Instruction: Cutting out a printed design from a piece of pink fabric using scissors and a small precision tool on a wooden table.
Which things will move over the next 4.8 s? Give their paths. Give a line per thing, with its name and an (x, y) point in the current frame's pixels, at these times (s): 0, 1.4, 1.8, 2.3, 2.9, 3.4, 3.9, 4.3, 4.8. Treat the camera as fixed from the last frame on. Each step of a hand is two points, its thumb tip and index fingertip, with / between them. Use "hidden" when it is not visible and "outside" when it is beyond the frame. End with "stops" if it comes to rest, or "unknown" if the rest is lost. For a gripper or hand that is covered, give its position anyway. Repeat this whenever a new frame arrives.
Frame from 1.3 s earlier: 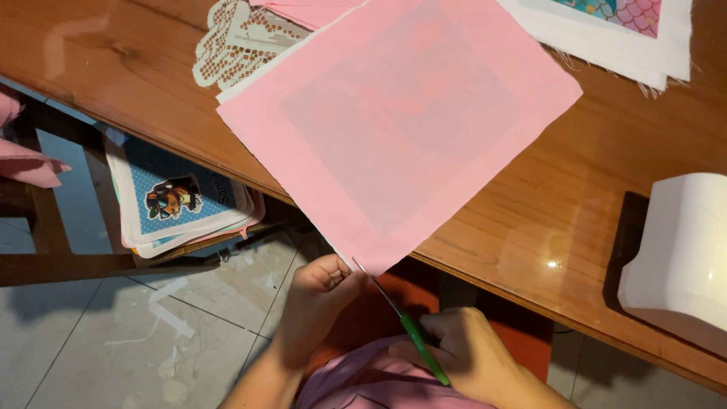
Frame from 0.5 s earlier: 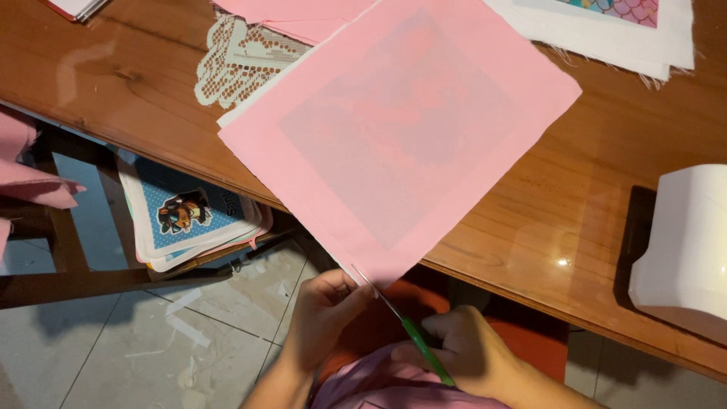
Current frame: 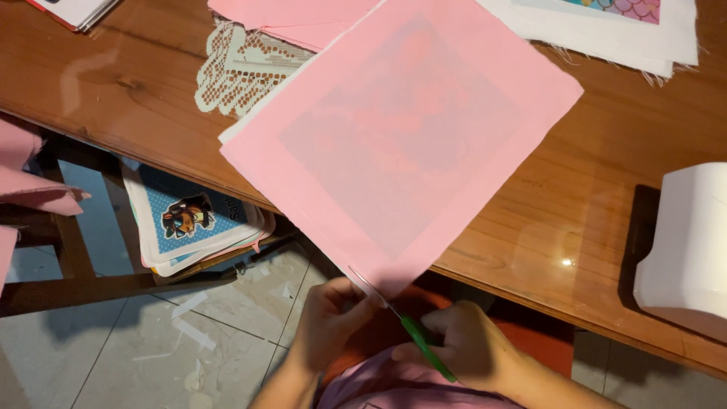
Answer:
pink fabric panel with faint printed design: (399, 133) (404, 144) (404, 144) (407, 148) (411, 153) (413, 153) stops
green-handled scissors: (407, 324) (397, 318) (400, 319) (397, 319) (394, 318) (390, 316) (384, 312) stops
left hand: (381, 300)/(380, 306) (362, 289)/(366, 299) (364, 292)/(370, 301) (371, 298)/(376, 305) (384, 309)/(382, 311) (389, 310)/(387, 314) (390, 311)/(386, 319) (398, 319)/(393, 322) (334, 285)/(338, 289)
right hand: (393, 351)/(445, 356) (385, 355)/(435, 352) (389, 350)/(433, 357) (385, 351)/(437, 355) (378, 352)/(436, 355) (377, 348)/(433, 352) (369, 343)/(429, 346) (362, 344)/(428, 342) (369, 342)/(420, 342)

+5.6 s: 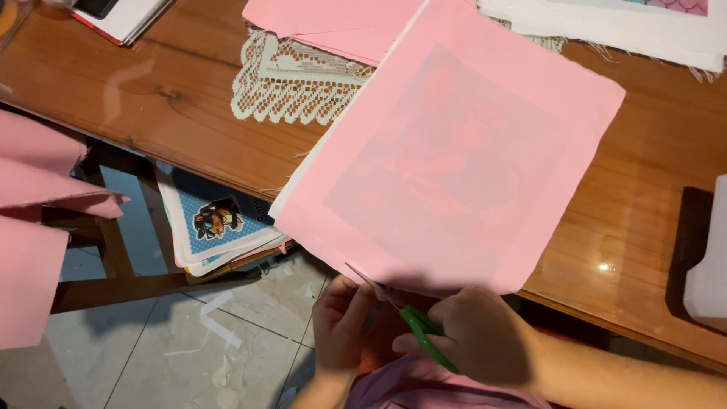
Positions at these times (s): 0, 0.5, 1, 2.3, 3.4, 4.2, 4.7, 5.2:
green-handled scissors: (408, 315) (397, 308) (392, 305) (374, 295) (350, 283) (344, 274) (338, 267) (328, 266)
left hand: (370, 285)/(377, 298) (372, 287)/(376, 291) (376, 291)/(378, 294) (381, 300)/(380, 292) (379, 312)/(384, 301) (377, 306)/(362, 305) (384, 307)/(372, 321) (385, 306)/(383, 306)
right hand: (393, 345)/(452, 349) (385, 343)/(438, 345) (379, 341)/(434, 346) (376, 320)/(420, 324) (357, 308)/(401, 301) (360, 293)/(388, 286) (350, 285)/(381, 283) (312, 297)/(378, 288)

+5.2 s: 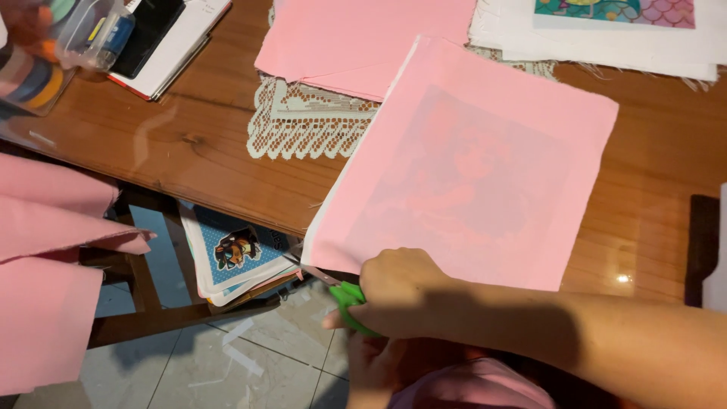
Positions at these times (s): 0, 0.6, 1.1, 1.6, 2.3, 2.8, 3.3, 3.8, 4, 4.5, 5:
pink fabric panel with faint printed design: (458, 184) (450, 193) (461, 191) (450, 188) (438, 173) (434, 166) (433, 162) (433, 164) (431, 164) (435, 169) (439, 176)
green-handled scissors: (342, 292) (497, 64) (498, 62) outside (569, 173) (567, 400) (506, 373) (503, 374) (504, 375) (503, 373) (498, 366)
left hand: (401, 328)/(399, 329) (292, 266)/(298, 264) (363, 208)/(346, 178) (341, 179)/(327, 157) (306, 204)/(284, 176) (436, 298)/(434, 320) (452, 320)/(447, 329) (450, 323)/(441, 339) (451, 326)/(454, 333) (462, 336)/(455, 347) (467, 346)/(464, 353)
right hand: (327, 323)/(392, 311) (507, 110)/(507, 106) (521, 77)/(516, 80) outside (542, 205)/(568, 183) outside (494, 404)/outside (493, 403)/outside (495, 404)/outside (493, 403)/outside (488, 395)/(540, 408)

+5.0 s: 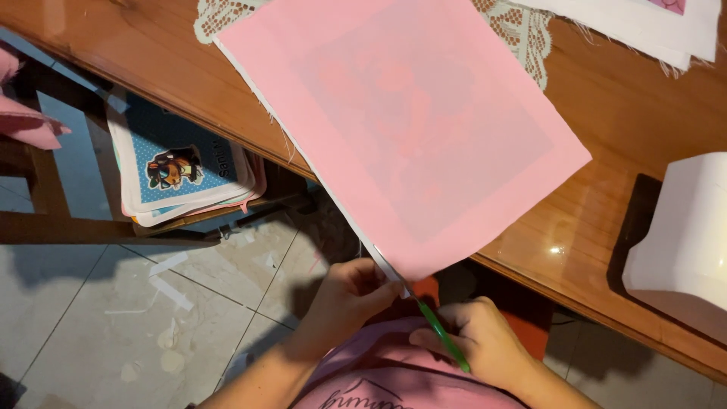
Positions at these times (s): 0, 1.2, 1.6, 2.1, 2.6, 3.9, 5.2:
pink fabric panel with faint printed design: (407, 119) (412, 130) (411, 132) (414, 137) (413, 137) (415, 144) (414, 148)
green-handled scissors: (426, 310) (419, 300) (415, 299) (414, 299) (413, 303) (408, 296) (406, 300)
left hand: (401, 287)/(397, 293) (410, 305)/(413, 303) (413, 304)/(417, 303) (415, 306)/(416, 302) (371, 260)/(368, 271) (383, 278)/(378, 281) (359, 261)/(362, 270)
right hand: (411, 334)/(454, 350) (407, 327)/(453, 333) (401, 325)/(452, 330) (405, 324)/(431, 336) (402, 326)/(447, 334) (394, 322)/(451, 327) (392, 324)/(450, 329)

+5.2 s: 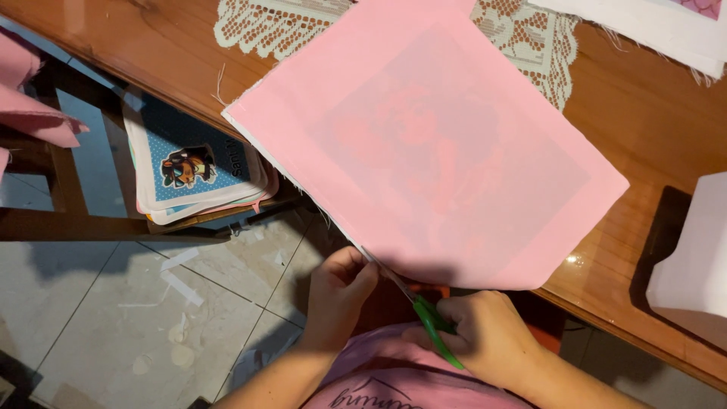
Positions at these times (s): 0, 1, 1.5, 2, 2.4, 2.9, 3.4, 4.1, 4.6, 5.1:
pink fabric panel with faint printed design: (432, 153) (438, 164) (440, 164) (443, 165) (446, 167) (450, 168) stops
green-handled scissors: (420, 308) (408, 301) (408, 293) (408, 289) (402, 284) (398, 282) (395, 280) (386, 274) (379, 271) (373, 266)
left hand: (374, 268)/(377, 277) (377, 274)/(380, 279) (383, 276)/(381, 280) (393, 278)/(392, 279) (401, 278)/(399, 283) (410, 279)/(412, 279) (412, 281)/(411, 286) (414, 290)/(415, 284) (412, 288)/(415, 277) (414, 285)/(419, 269)
right hand: (406, 332)/(465, 339) (392, 328)/(448, 343) (394, 322)/(440, 337) (395, 318)/(446, 329) (386, 316)/(452, 326) (384, 314)/(447, 327) (380, 309)/(434, 319) (367, 307)/(438, 313) (367, 303)/(425, 309) (384, 292)/(396, 294)

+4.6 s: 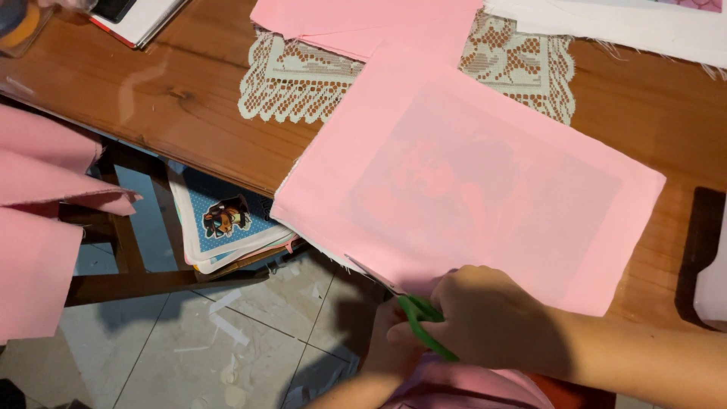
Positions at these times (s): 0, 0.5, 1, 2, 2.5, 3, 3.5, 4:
green-handled scissors: (408, 304) (401, 300) (393, 298) (399, 301) (391, 295) (379, 291) (374, 290) (365, 285)
left hand: (443, 318)/(445, 306) (444, 316)/(448, 298) (442, 313)/(446, 290) (354, 266)/(354, 278) (355, 268)/(352, 286) (353, 271)/(356, 285) stops
right hand: (399, 338)/(458, 339) (415, 325)/(428, 326) (379, 331)/(435, 329) (389, 334)/(434, 324) (378, 326)/(423, 314) (366, 326)/(416, 312) (362, 327)/(405, 311) (353, 320)/(403, 309)

